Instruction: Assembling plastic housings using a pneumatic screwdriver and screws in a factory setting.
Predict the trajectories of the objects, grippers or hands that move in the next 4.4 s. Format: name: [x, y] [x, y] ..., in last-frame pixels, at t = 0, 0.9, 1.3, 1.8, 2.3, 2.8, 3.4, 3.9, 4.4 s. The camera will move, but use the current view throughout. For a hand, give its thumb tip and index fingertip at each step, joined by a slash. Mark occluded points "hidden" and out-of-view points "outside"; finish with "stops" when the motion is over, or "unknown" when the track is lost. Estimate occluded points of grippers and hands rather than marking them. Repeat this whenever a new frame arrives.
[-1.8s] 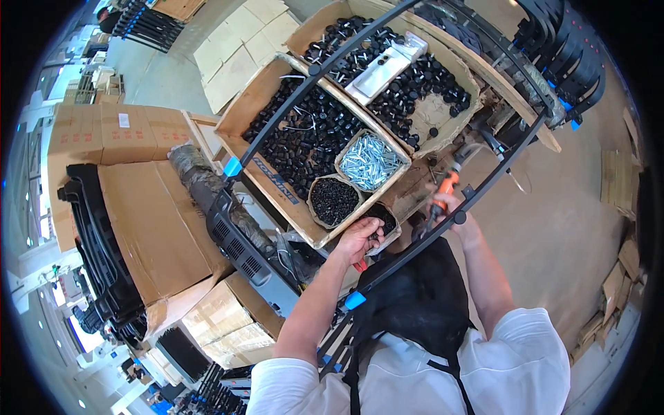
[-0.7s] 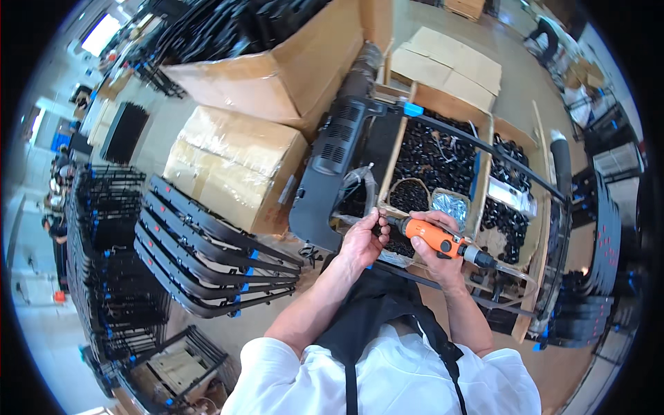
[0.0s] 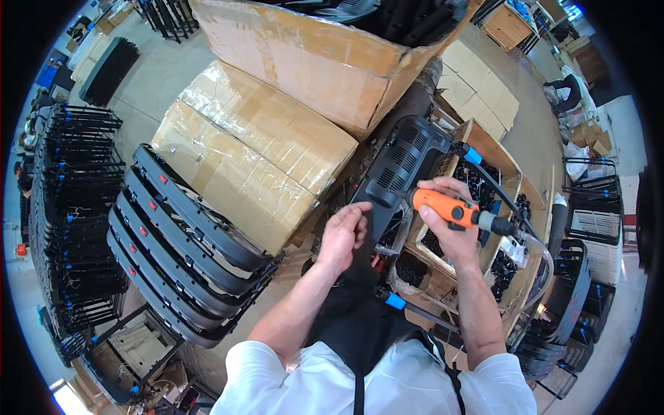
orange pneumatic screwdriver: [448, 209] [422, 173] [416, 169] [403, 178] [400, 175] [466, 248] [462, 307] [448, 320] [425, 326]
handful of small black screws: hidden hidden hidden hidden hidden [379, 264] [380, 319] [368, 315] [365, 306]
left hand: [359, 211]/[370, 208] [365, 196]/[361, 186] [366, 195]/[362, 184] [367, 196]/[362, 185] [366, 194]/[361, 183] [374, 245]/[385, 246] [382, 301]/[390, 303] [374, 297]/[379, 298] [364, 287]/[373, 294]
right hand: [424, 210]/[437, 183] [396, 179]/[406, 153] [391, 177]/[400, 151] [383, 187]/[385, 167] [380, 185]/[381, 164] [452, 251]/[463, 224] [447, 313]/[459, 286] [432, 325]/[444, 300] [406, 329]/[420, 304]

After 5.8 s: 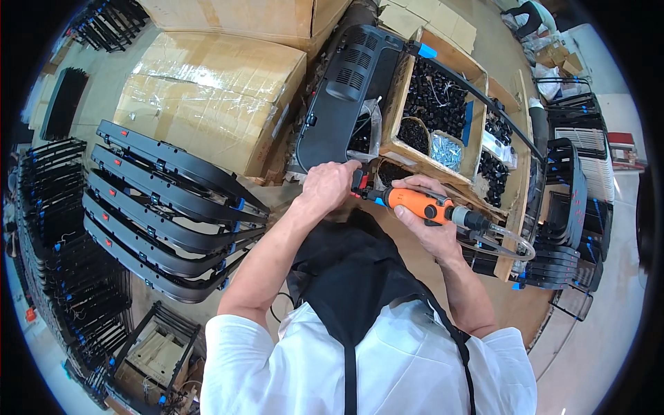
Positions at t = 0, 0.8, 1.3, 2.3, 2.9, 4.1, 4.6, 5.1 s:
orange pneumatic screwdriver: [421, 205] [387, 203] [416, 200] [404, 212] [390, 196] [375, 186] [356, 187] [364, 179]
handful of small black screws: hidden hidden hidden hidden [342, 223] [340, 198] hidden hidden
left hand: [347, 174]/[354, 167] [351, 177]/[347, 169] [325, 199]/[334, 200] [297, 168]/[303, 165] [338, 197]/[348, 205] [328, 177]/[341, 176] [337, 197]/[350, 199] [317, 197]/[326, 194]
right hand: [398, 212]/[409, 181] [371, 210]/[368, 185] [396, 206]/[406, 177] [385, 217]/[381, 199] [376, 207]/[368, 183] [356, 197]/[350, 168] [341, 199]/[333, 176] [346, 193]/[339, 164]

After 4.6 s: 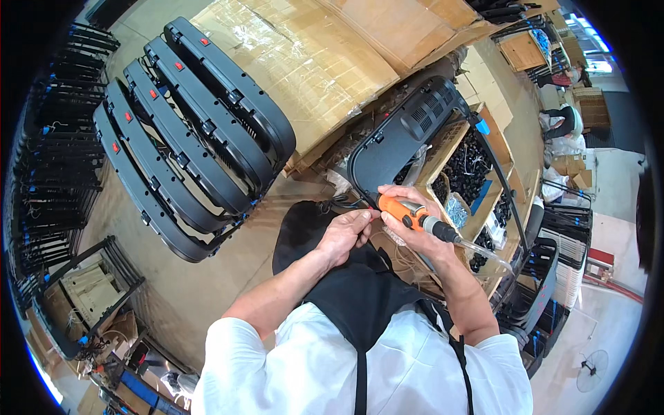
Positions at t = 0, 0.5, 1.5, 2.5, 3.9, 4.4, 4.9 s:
orange pneumatic screwdriver: [405, 214] [413, 210] [437, 171] [413, 158] [517, 118] [504, 111] [502, 112]
handful of small black screws: hidden hidden [368, 181] [364, 198] [461, 160] [459, 151] [457, 143]
left hand: [368, 214]/[377, 220] [350, 206]/[357, 207] [364, 155]/[377, 162] [363, 176]/[375, 183] [461, 144]/[467, 154] [456, 151]/[457, 158] [457, 146]/[459, 152]
right hand: [386, 218]/[389, 196] [392, 215]/[398, 188] [415, 175]/[422, 149] [389, 164]/[393, 142] [507, 114]/[511, 104] [494, 111]/[496, 99] [490, 113]/[491, 103]

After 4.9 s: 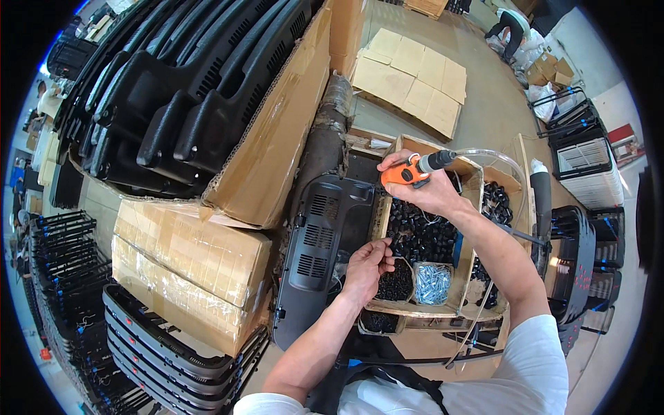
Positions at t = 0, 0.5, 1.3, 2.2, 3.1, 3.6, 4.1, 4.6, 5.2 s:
orange pneumatic screwdriver: [408, 171] [403, 172] [411, 171] [373, 152] [368, 152] [367, 178] [334, 173] [327, 170] [323, 182]
handful of small black screws: [380, 235] [375, 223] [366, 201] [376, 243] [356, 234] [336, 216] [333, 209] [342, 244] [351, 272]
left hand: [381, 241]/[390, 242] [364, 203]/[377, 205] [350, 184]/[359, 181] [363, 226]/[377, 226] [342, 212]/[356, 212] [316, 200]/[327, 196] [315, 199]/[321, 193] [328, 231]/[336, 220] [341, 258]/[350, 251]
right hand: [389, 191]/[385, 170] [387, 190]/[382, 164] [387, 189]/[384, 155] [352, 172]/[348, 149] [348, 176]/[343, 153] [342, 206]/[334, 167] [312, 201]/[305, 173] [306, 198]/[299, 170] [304, 207]/[298, 190]

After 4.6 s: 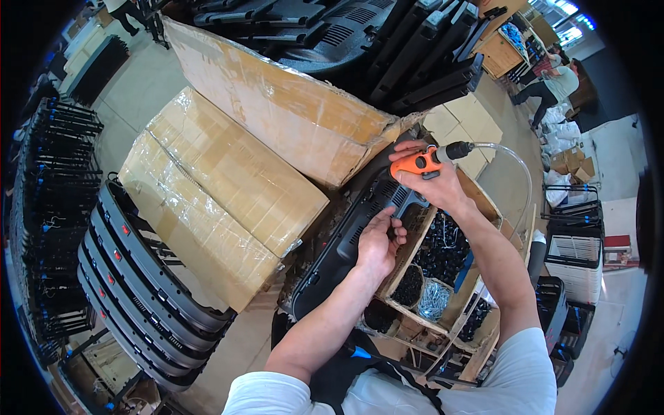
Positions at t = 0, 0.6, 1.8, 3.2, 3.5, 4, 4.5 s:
orange pneumatic screwdriver: [418, 163] [410, 171] [409, 167] [407, 345] [410, 330] stops
black plastic housing with tubular frame: [348, 239] [348, 239] [348, 239] [345, 231] [324, 232] [348, 216] [338, 224]
handful of small black screws: [391, 232] [390, 260] [361, 306] hidden hidden hidden hidden
left hand: [384, 216]/[393, 209] [386, 245]/[395, 242] [356, 290]/[369, 289] [392, 351]/[366, 342] [388, 349]/[363, 343] [383, 355]/[370, 358] [357, 350]/[363, 353]
right hand: [400, 176]/[400, 151] [393, 183]/[392, 167] [395, 183]/[397, 159] [414, 349]/[410, 345] [387, 385]/[381, 387] [478, 218]/[482, 214] [497, 227]/[496, 229]

